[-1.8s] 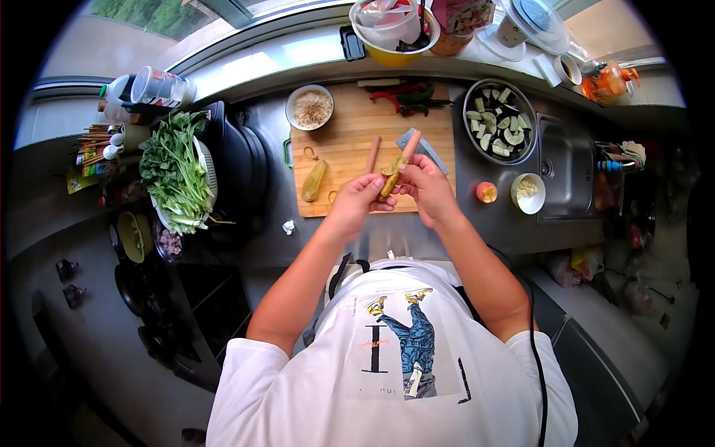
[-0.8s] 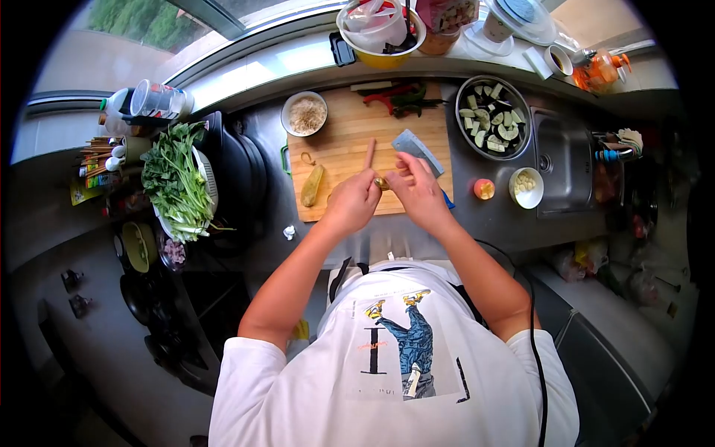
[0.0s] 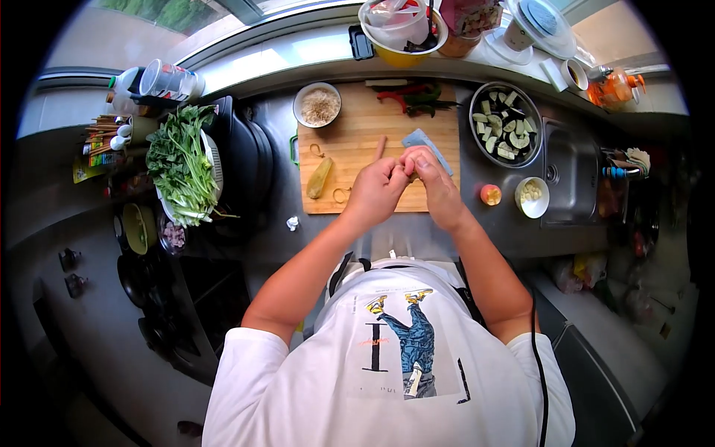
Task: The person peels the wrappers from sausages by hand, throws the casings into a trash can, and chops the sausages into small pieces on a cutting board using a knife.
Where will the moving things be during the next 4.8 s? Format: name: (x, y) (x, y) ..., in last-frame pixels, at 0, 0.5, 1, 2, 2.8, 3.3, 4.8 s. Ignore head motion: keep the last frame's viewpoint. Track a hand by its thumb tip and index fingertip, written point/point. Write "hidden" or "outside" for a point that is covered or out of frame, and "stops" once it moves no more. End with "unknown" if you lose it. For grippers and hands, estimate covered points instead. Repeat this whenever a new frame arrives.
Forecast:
pink peeled sausage: hidden hidden (407, 187) (403, 201) (394, 209) (397, 204) (400, 180)
gold sausage wrapper: (410, 177) (415, 168) (411, 176) (399, 171) (367, 183) (358, 174) (316, 184)
left hand: (402, 169)/(403, 176) (399, 166)/(401, 180) (402, 163)/(406, 176) (392, 154)/(394, 169) (354, 165)/(355, 177) (345, 160)/(346, 172) (300, 171)/(308, 179)
right hand: (420, 159)/(409, 172) (425, 149)/(408, 165) (410, 157)/(401, 164) (403, 178)/(393, 189) (376, 192)/(375, 204) (367, 182)/(368, 192) (400, 149)/(409, 147)

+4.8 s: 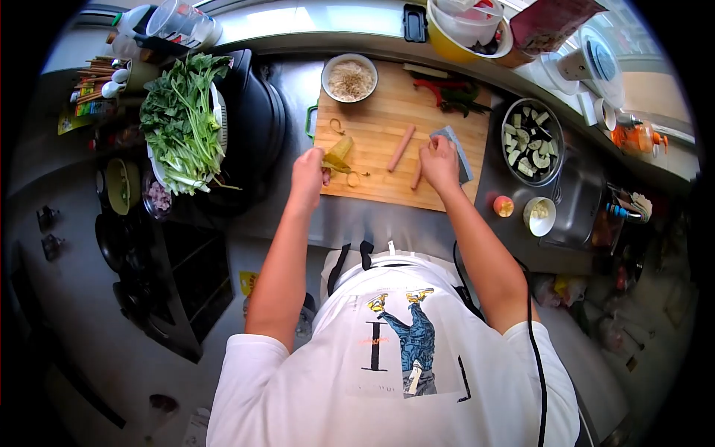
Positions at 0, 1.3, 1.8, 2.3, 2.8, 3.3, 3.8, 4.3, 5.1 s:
gold sausage wrapper: (335, 164) (339, 212) (364, 290) (326, 341) (304, 332) (294, 326) (283, 333) hidden hidden
gold sausage wrapper: (341, 149) (345, 199) (356, 281) (321, 341) (301, 329) (289, 325) (281, 331) hidden hidden
thin curled wrapper strip: (336, 125) (326, 166) (344, 269) hidden hidden hidden hidden hidden hidden
left hand: (321, 147)/(329, 158) (326, 176)/(332, 178) (341, 269)/(347, 266) (305, 337)/(308, 334) (289, 326)/(292, 326) (289, 324)/(284, 329) (286, 340)/(290, 331) (300, 337)/(304, 330) (438, 291)/(439, 288)
right hand: (428, 144)/(436, 143) (367, 188)/(373, 187) (359, 293)/(349, 285) (341, 348)/(331, 343) (339, 336)/(339, 333) (338, 329)/(339, 327) (325, 329)/(328, 330) (337, 351)/(343, 349) (527, 384)/(528, 366)

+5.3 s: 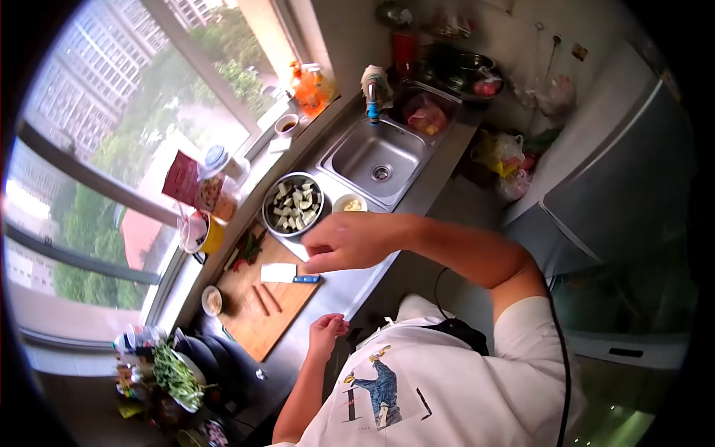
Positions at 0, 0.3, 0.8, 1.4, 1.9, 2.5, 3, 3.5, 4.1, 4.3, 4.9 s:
gold-wrapped sausage: hidden hidden hidden hidden hidden hidden hidden outside outside (436, 45) (347, 276)
left hand: (338, 317)/(343, 316) (367, 282)/(372, 283) (420, 170)/(425, 174) (440, 57)/(441, 61) (432, 27)/(433, 35) (443, 20)/(440, 19) outside (439, 17)/(438, 18) (434, 56)/(435, 56) (415, 70)/(418, 71) (355, 281)/(357, 279)
right hand: (311, 270)/(327, 260) (406, 215)/(409, 217) (458, 31)/(457, 35) outside outside outside outside outside outside (437, 29)/(434, 31) (337, 267)/(335, 265)

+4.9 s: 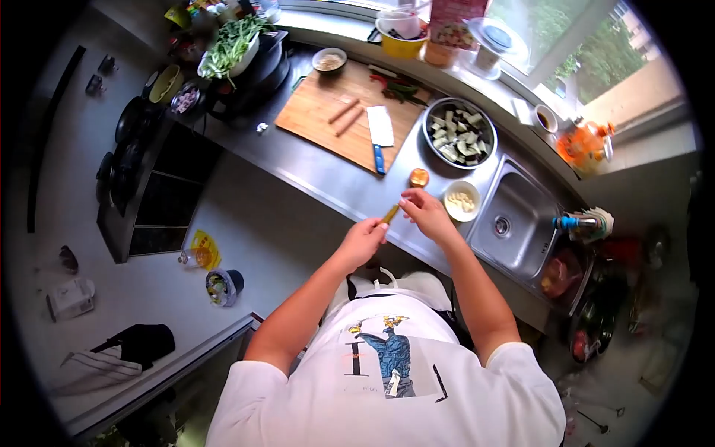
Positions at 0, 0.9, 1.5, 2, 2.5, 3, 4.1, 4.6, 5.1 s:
blue-handled cleaver: (380, 133) (337, 117) (317, 110) (311, 116) (314, 112) (321, 111) (317, 105) stops
gold-wrapped sausage: (391, 213) (304, 117) (306, 113) (308, 116) (309, 116) (306, 118) (305, 112) stops
left hand: (386, 225)/(389, 226) (302, 122)/(300, 118) (308, 114)/(308, 110) (309, 118)/(311, 115) (307, 120)/(314, 115) (303, 124)/(302, 117) (301, 115)/(303, 111) (311, 116)/(315, 112) (312, 115)/(315, 112)
right hand: (401, 202)/(402, 197) (340, 133)/(340, 137) (313, 125)/(316, 127) (309, 137)/(315, 134) (314, 133)/(318, 131) (316, 129)/(323, 130) (313, 126)/(318, 129) stops

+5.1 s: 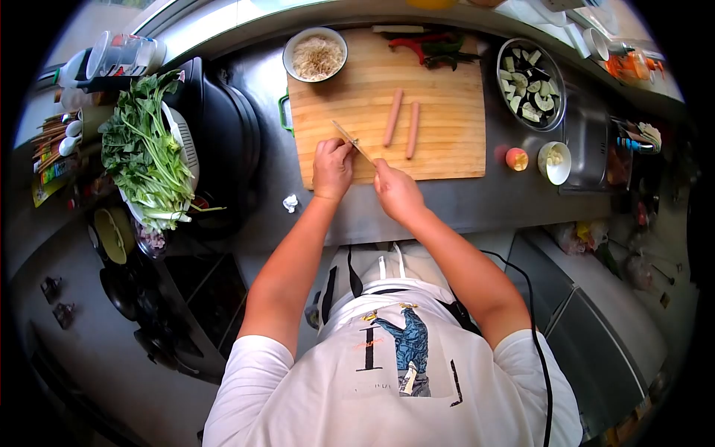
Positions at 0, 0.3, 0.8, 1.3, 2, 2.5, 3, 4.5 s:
blue-handled cleaver: (357, 146) (351, 139) (422, 128) (448, 131) stops
gold-wrapped sausage: (345, 148) (347, 147) (342, 153) (351, 204) (361, 215) (334, 164) (340, 157) (361, 194)
left hand: (352, 150)/(352, 144) (352, 149)/(353, 143) (345, 160)/(339, 149) (357, 183)/(363, 177) (361, 179)/(377, 188) (318, 135)/(346, 140) (317, 127)/(341, 133) (349, 155)/(379, 178)
right hand: (378, 176)/(378, 169) (374, 169)/(376, 163) (426, 161)/(431, 154) (382, 176)/(381, 164) (375, 187)/(380, 183) (360, 239)/(361, 232) (358, 221)/(363, 205) (379, 161)/(390, 157)

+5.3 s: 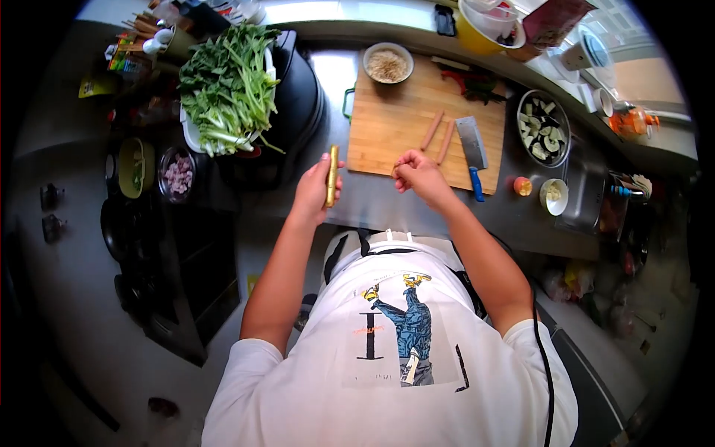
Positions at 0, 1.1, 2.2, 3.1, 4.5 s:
gold-wrapped sausage: (332, 177) (354, 172) (423, 168) (451, 150) (450, 157)
left hand: (326, 154)/(343, 165) (350, 163)/(361, 161) (408, 155)/(409, 149) (425, 177)/(424, 170) (430, 184)/(427, 179)
right hand: (398, 166)/(398, 164) (356, 175)/(355, 174) (427, 177)/(424, 167) (443, 151)/(436, 155) (441, 156)/(439, 164)

